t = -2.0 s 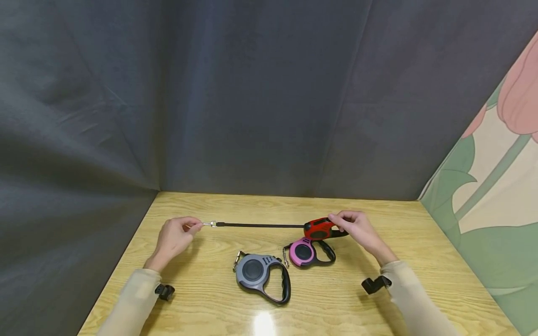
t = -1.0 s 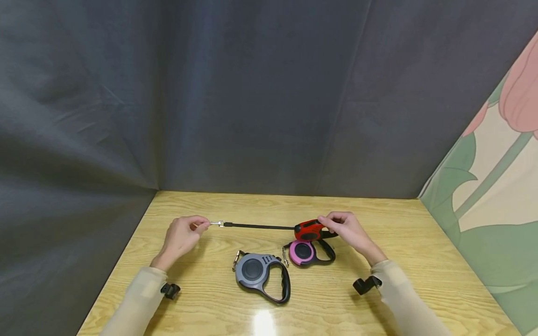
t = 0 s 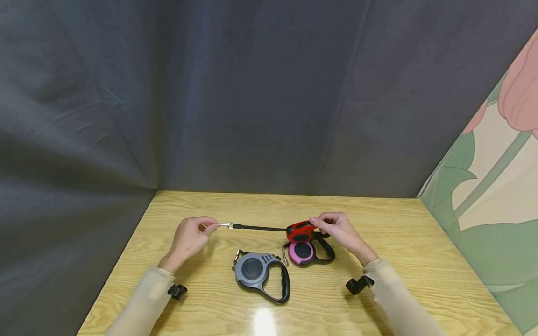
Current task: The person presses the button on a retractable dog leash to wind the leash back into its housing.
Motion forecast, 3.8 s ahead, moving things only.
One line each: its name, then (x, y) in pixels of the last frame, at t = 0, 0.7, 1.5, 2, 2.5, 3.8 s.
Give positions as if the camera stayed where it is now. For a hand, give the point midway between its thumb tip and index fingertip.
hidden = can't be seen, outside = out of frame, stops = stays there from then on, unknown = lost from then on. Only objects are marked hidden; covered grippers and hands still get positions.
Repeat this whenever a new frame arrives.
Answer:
red retractable dog leash: (303, 231) (297, 235) (289, 237) (290, 238) (279, 235) (253, 222)
left hand: (223, 225) (238, 228) (252, 235) (258, 240) (271, 235) (256, 225)
right hand: (320, 225) (314, 228) (305, 231) (309, 227) (296, 221) (271, 224)

